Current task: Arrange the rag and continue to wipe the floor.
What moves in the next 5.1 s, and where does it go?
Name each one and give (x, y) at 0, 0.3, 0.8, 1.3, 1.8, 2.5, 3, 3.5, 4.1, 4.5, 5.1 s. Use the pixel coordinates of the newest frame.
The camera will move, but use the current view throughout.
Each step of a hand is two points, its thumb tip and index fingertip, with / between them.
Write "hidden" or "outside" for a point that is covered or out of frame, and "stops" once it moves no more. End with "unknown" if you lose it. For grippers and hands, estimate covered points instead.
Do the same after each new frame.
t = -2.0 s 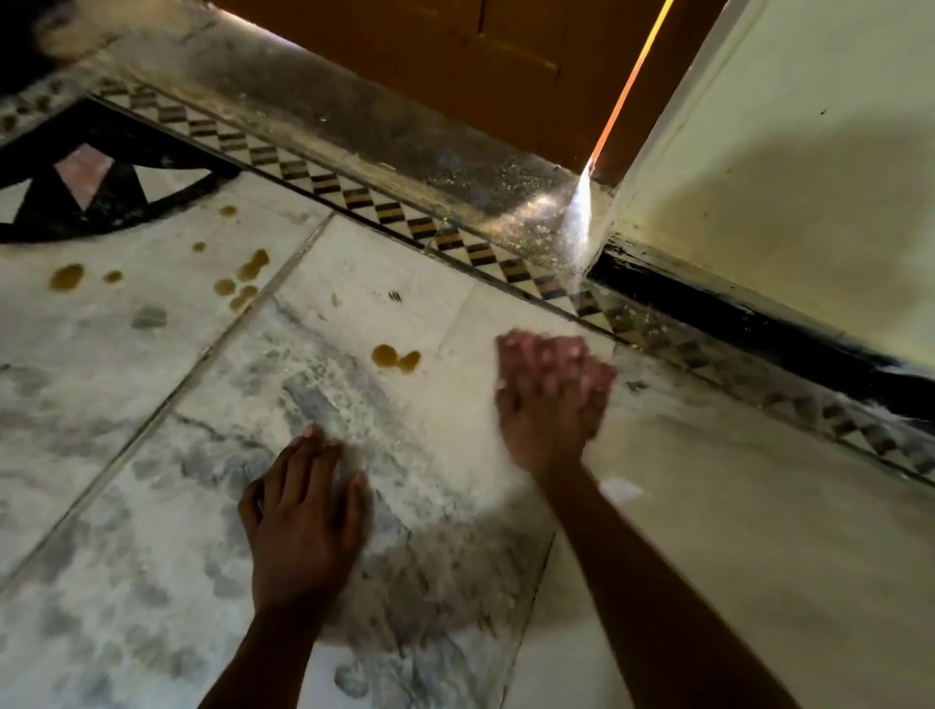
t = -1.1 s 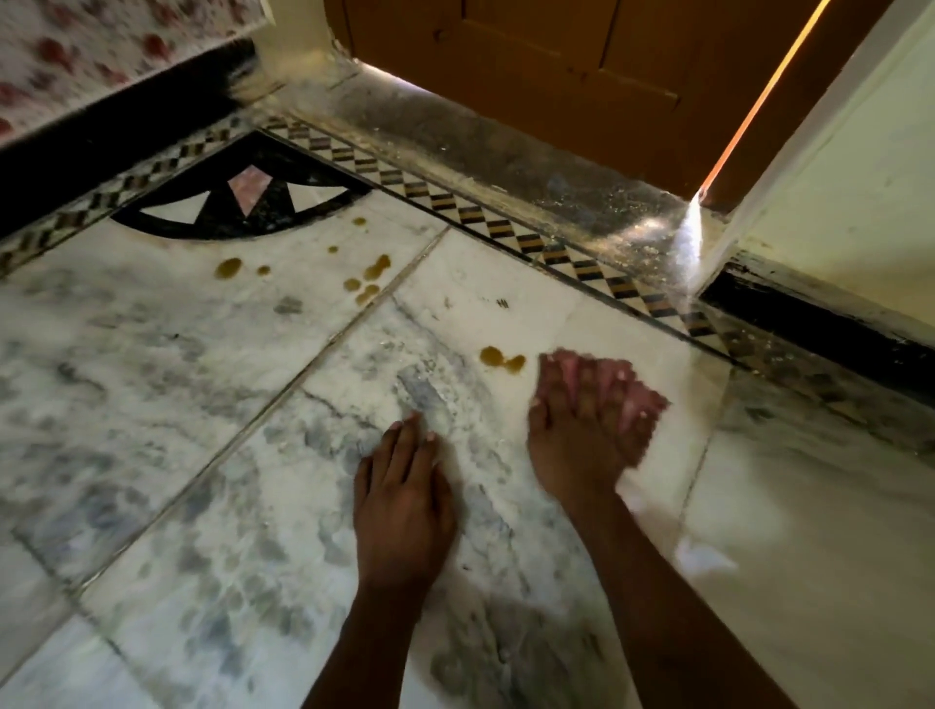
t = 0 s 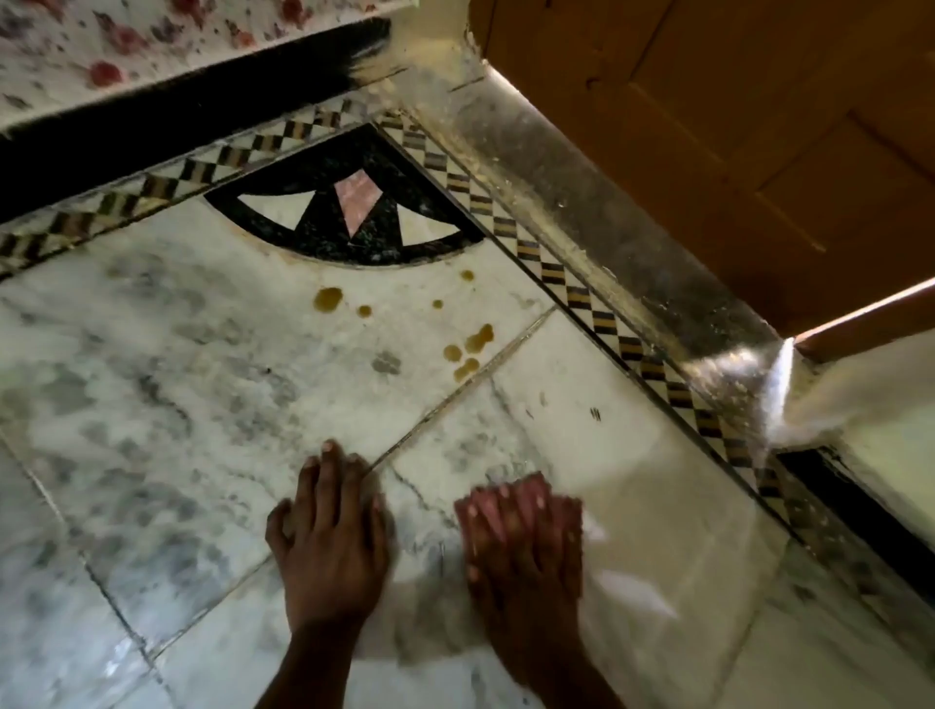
pink cleaning rag: (520, 529) (553, 432) (532, 420) (571, 402) (585, 395) (474, 460) (504, 366) (505, 332) (442, 443) (394, 416) (388, 329)
left hand: (370, 507)/(347, 462) (371, 507)/(348, 461) (370, 509)/(353, 463) (371, 511)/(349, 463) (374, 509)/(353, 465) (368, 509)/(350, 466) (368, 508)/(349, 462) (368, 503)/(349, 459) (330, 504)/(324, 468) (247, 381)/(214, 342) (234, 376)/(208, 335)
right hand: (479, 564)/(477, 505) (498, 409)/(530, 376) (477, 409)/(506, 367) (525, 394)/(555, 355) (535, 383)/(573, 348) (548, 431)/(555, 416) (465, 364)/(502, 331) (466, 334)/(499, 299) (415, 477)/(413, 418) (365, 450)/(369, 390) (346, 335)/(369, 292)

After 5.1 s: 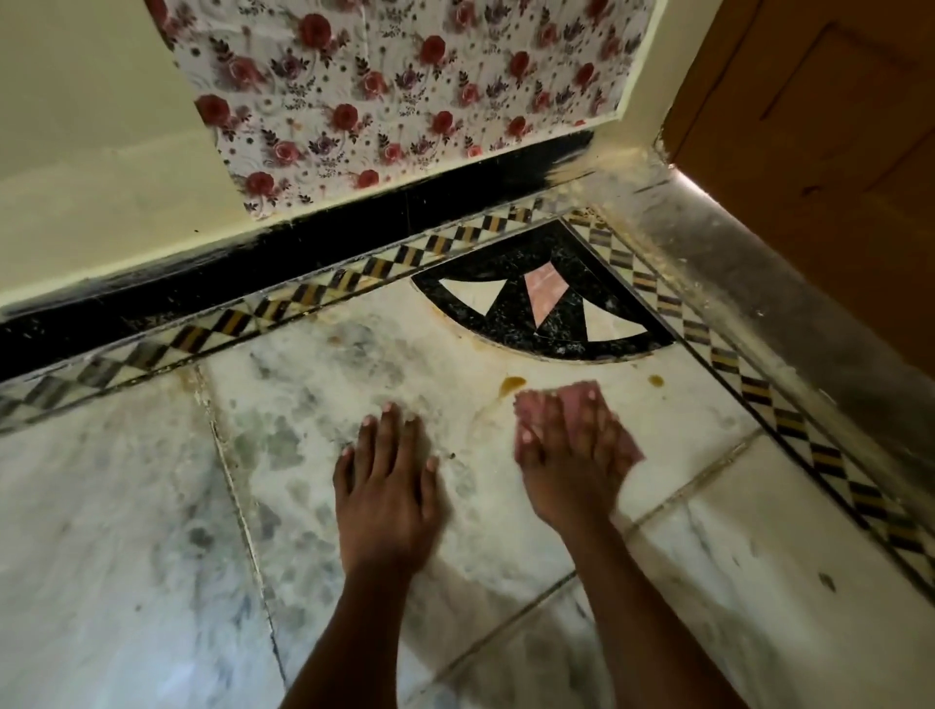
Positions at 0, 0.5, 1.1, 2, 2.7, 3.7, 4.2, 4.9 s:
pink cleaning rag: (574, 431) (546, 394) (473, 409) (580, 332) (556, 349) (506, 343) (521, 360) (527, 336)
right hand: (529, 431)/(554, 388) (500, 400)/(523, 358) (437, 439)/(442, 385) (547, 341)/(565, 305) (534, 372)/(539, 334) (484, 369)/(481, 328) (499, 381)/(501, 342) (485, 345)/(500, 311)

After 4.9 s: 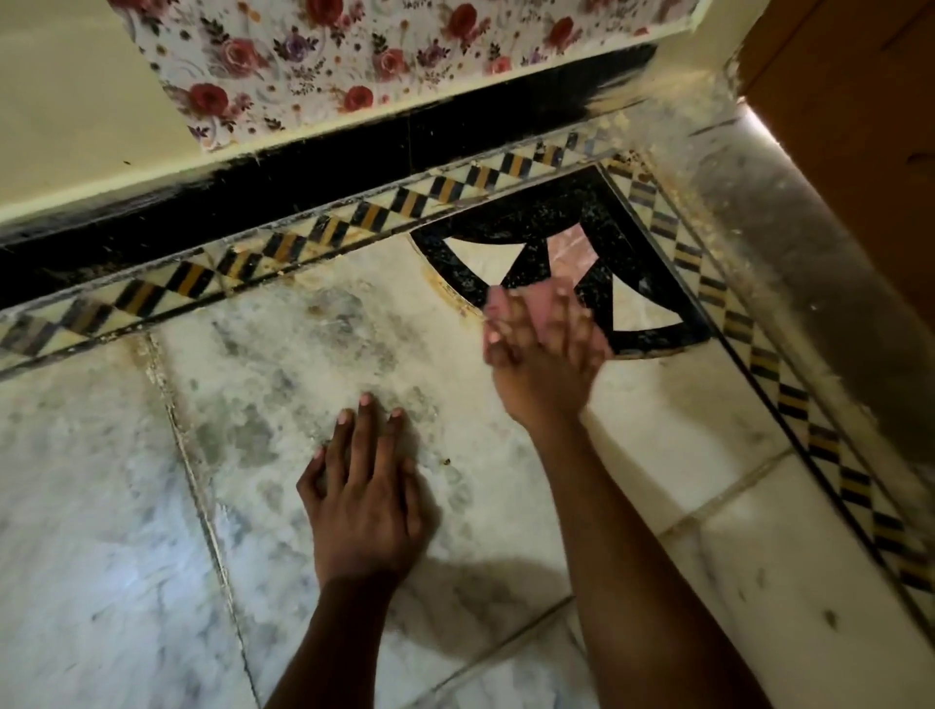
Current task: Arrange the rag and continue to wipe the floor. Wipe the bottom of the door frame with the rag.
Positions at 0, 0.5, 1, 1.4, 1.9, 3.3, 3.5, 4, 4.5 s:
pink cleaning rag: (545, 323) (599, 362) (659, 378) (711, 470) (751, 544) hidden hidden hidden hidden
left hand: (405, 471)/(387, 414) (406, 470)/(387, 414) (411, 476)/(393, 418) (415, 486)/(391, 419) (560, 616)/(546, 546) unknown
right hand: (495, 330)/(515, 287) (551, 360)/(576, 318) (611, 372)/(639, 334) (663, 455)/(698, 416) (697, 531)/(733, 489) unknown

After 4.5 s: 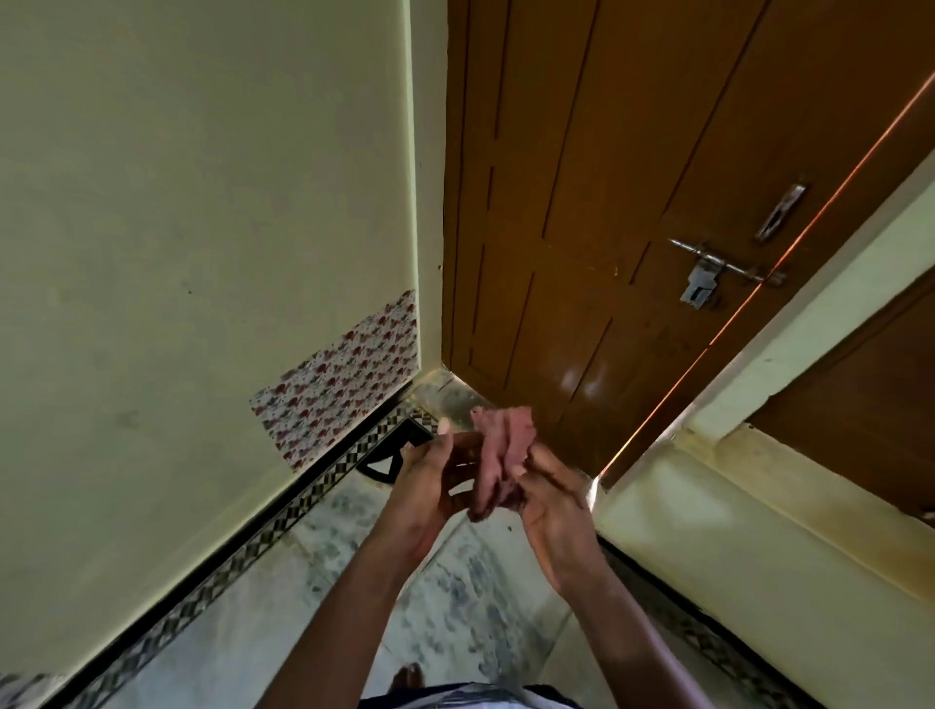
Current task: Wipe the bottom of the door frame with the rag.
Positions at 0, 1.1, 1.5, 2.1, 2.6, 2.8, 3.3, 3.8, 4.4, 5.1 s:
pink cleaning rag: (501, 456) (451, 486) (459, 484) (473, 504) (477, 501) (479, 539) (570, 511) (753, 485) (822, 464) (834, 435)
left hand: (450, 429)/(483, 443) (431, 446)/(442, 471) (457, 478)/(461, 490) (450, 418)/(454, 434) (469, 388)/(478, 393) (443, 477)/(476, 519) (570, 511)/(543, 464) (737, 486)/(728, 453) (802, 444)/(806, 426) (812, 423)/(808, 378)
right hand: (519, 470)/(499, 442) (502, 480)/(491, 468) (493, 454)/(468, 480) (533, 528)/(536, 517) (482, 502)/(472, 493) (490, 504)/(484, 493) (600, 507)/(606, 470) (785, 485)/(799, 467) (839, 472)/(847, 458) (870, 423)/(884, 425)

